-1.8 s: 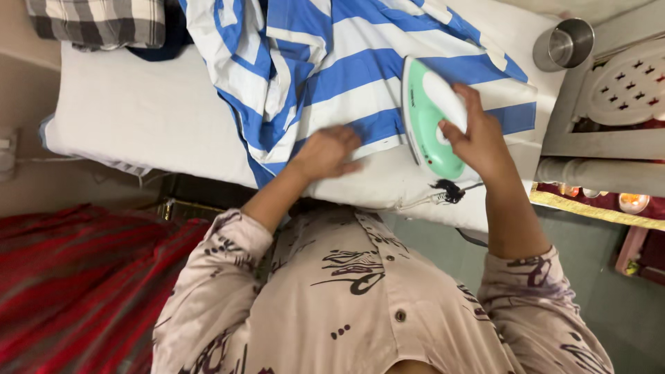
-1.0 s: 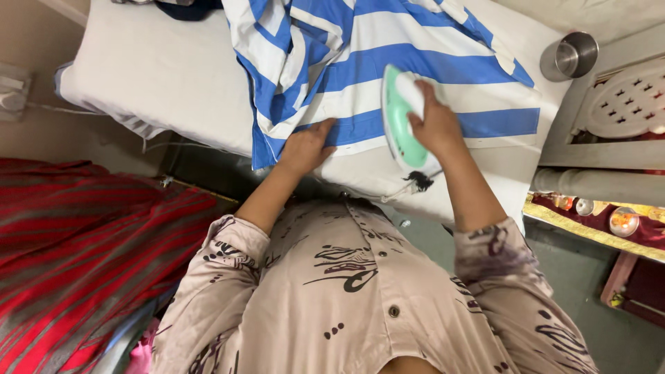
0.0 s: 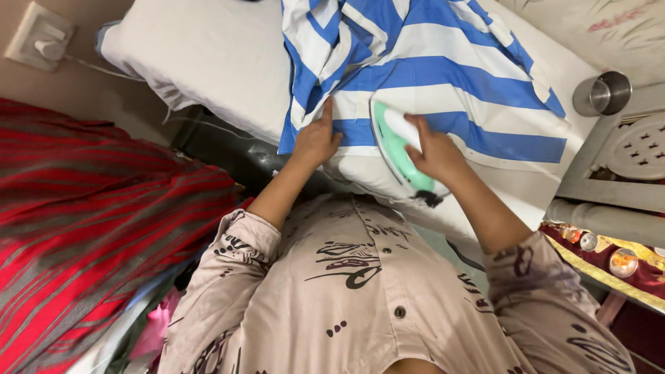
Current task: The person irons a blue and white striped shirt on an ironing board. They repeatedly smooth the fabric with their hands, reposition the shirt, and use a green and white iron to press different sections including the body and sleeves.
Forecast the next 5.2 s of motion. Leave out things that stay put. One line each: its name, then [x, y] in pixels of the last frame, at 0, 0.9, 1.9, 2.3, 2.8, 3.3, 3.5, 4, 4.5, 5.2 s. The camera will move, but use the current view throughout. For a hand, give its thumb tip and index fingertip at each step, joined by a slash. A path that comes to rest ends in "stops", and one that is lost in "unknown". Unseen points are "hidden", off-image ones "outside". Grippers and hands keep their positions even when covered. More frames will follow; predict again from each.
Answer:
green and white iron: [401, 143] [372, 158] [392, 112] [378, 136] [352, 116] [341, 107] [344, 116] [334, 114] [327, 117] [382, 123]
blue and white striped shirt: [400, 71] [411, 72] [407, 55] [406, 54] [402, 44] [401, 40] [404, 46] [401, 41] [405, 38] [398, 45]
left hand: [339, 137]/[325, 96] [298, 111]/[287, 104] [283, 100]/[269, 84] [306, 40]/[304, 32] [284, 6]/[280, 6] [290, 69]/[271, 57] [276, 73]/[266, 68] [284, 78]/[271, 78] [275, 82]/[263, 82] [293, 81]/[283, 67]
right hand: [407, 146]/[409, 113] [382, 161]/[372, 130] [396, 112]/[404, 78] [383, 140]/[383, 108] [357, 118]/[353, 83] [345, 111]/[336, 77] [349, 119]/[339, 86] [342, 119]/[328, 87] [336, 119]/[318, 88] [386, 129]/[383, 95]

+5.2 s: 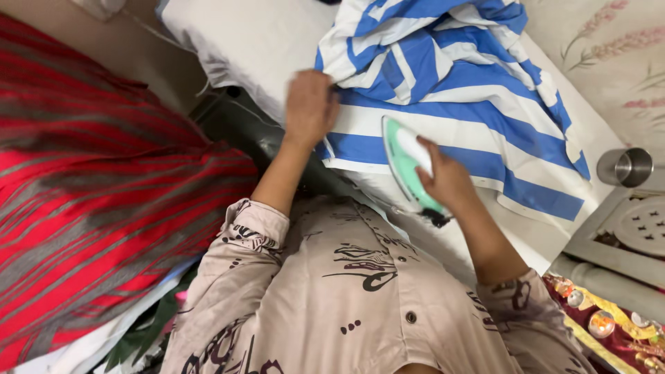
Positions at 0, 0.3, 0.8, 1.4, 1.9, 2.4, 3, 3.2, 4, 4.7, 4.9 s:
green and white iron: [412, 162] [415, 142] [429, 133] [475, 154] [476, 185] [517, 246] [502, 216] [518, 178] [542, 240] [536, 225] [571, 188]
blue and white striped shirt: [447, 96] [449, 95] [443, 84] [430, 104] [441, 116] [411, 113] [425, 114] [418, 104] [417, 102] [395, 89] [394, 79]
left hand: [336, 103]/[331, 88] [365, 100]/[381, 81] [349, 89]/[361, 56] [404, 147]/[410, 108] [404, 146]/[408, 109] [425, 185]/[438, 171] [430, 192]/[416, 185] [423, 190]/[410, 185] [449, 197]/[457, 192] [415, 144]/[414, 145] [373, 105]/[371, 106]
right hand: [414, 169]/[419, 136] [422, 147]/[431, 115] [434, 130]/[447, 99] [481, 154]/[503, 132] [478, 187]/[499, 164] [513, 249]/[539, 227] [496, 220]/[520, 195] [519, 177]/[547, 155] [547, 237]/[573, 227] [538, 222]/[565, 207] [565, 195]/[595, 191]

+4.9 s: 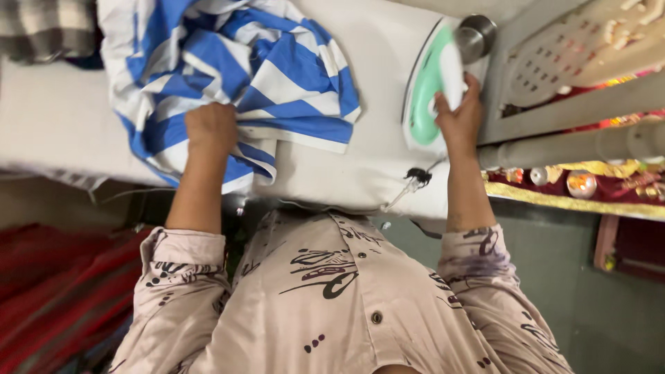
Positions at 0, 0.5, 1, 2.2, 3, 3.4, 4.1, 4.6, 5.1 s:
green and white iron: [434, 88] [430, 71] [386, 57] stops
blue and white striped shirt: [229, 88] [213, 89] [214, 86] [245, 43] [267, 26] [273, 17] [248, 23] [217, 13] [186, 11]
left hand: [226, 122]/[227, 123] [188, 114]/[192, 105] [175, 27]/[158, 3] outside [228, 90]/[228, 85] [227, 75]/[219, 55] [201, 87]/[200, 77] outside/[110, 1] [24, 0]/[45, 8]
right hand: [439, 96]/[463, 77] [418, 87]/[445, 84] [390, 117]/[411, 113] [311, 37]/[314, 8] [295, 67]/[292, 37] [263, 58]/[263, 38] [251, 129]/[254, 89] [235, 101]/[230, 66] [217, 45]/[217, 33]

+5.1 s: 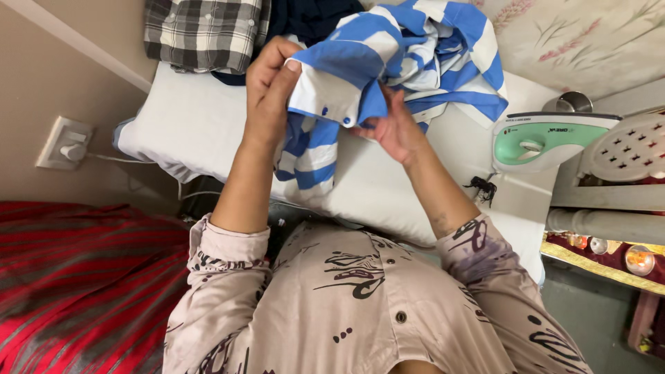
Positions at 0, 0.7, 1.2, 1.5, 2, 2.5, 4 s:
blue and white striped shirt: [384, 75] [425, 95] [423, 79] [457, 33] [361, 69] [346, 98] [364, 85]
left hand: [300, 63]/[306, 68] [317, 111]/[316, 98] [295, 60]/[287, 57] outside [280, 117]/[290, 107] [332, 138]/[316, 131] [413, 136]/[415, 126]
right hand: [381, 99]/[372, 85] [594, 51]/[592, 50] outside unknown

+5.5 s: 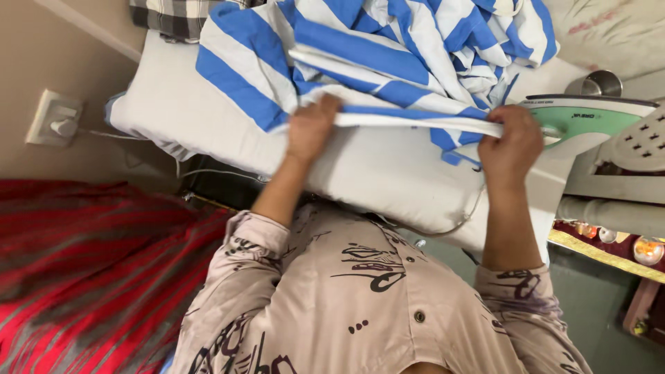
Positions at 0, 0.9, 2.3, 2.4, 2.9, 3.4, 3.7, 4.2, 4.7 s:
green and white iron: [580, 122] [580, 122] [614, 127] [600, 127] [403, 131] [376, 111] [365, 90] [378, 99] [345, 108]
blue and white striped shirt: [379, 68] [430, 2] [367, 103] [363, 94] [363, 94] [351, 46] [347, 26] [357, 24] [359, 32]
left hand: [328, 109]/[330, 104] outside [429, 176]/[441, 167] [434, 182]/[445, 176] [255, 109]/[229, 98] [208, 100]/[186, 86] [261, 38]/[223, 1] outside outside
right hand: [492, 132]/[486, 121] [611, 41]/outside [598, 149]/[617, 139] [591, 150]/[604, 145] [405, 128]/[409, 100] [381, 108]/[381, 86] [372, 93]/[369, 69] [386, 105]/[385, 81] [357, 111]/[351, 86]

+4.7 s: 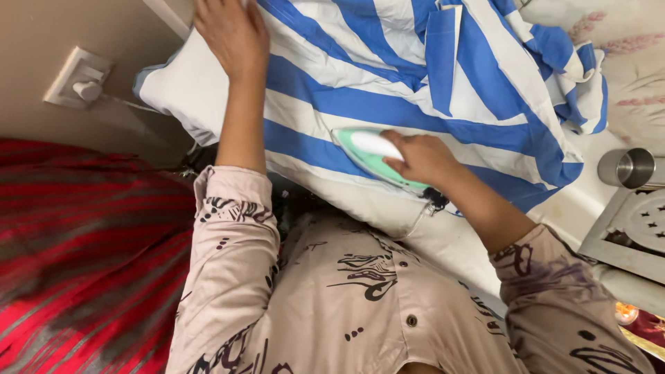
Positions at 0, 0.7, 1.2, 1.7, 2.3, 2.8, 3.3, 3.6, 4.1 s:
green and white iron: [380, 158] [457, 143] [417, 142] [417, 142] [417, 142] [402, 168] [358, 175] [386, 188] [399, 159]
blue and white striped shirt: [421, 96] [413, 92] [417, 117] [390, 115] [394, 119] [403, 109] stops
left hand: [251, 4]/outside [344, 134]/[347, 125] [381, 181]/[376, 168] [369, 174]/[372, 165] [332, 175]/[333, 174] [235, 127]/[213, 129] [233, 132]/[222, 124] [225, 135]/[196, 120] [292, 115]/[292, 92]
right hand: [388, 157]/[386, 128] [458, 136]/[469, 113] [442, 133]/[450, 113] [464, 192]/[460, 189] [446, 164]/[454, 149] [429, 168]/[415, 133] [400, 173]/[370, 148] [427, 186]/[394, 166] [423, 166]/[421, 127]

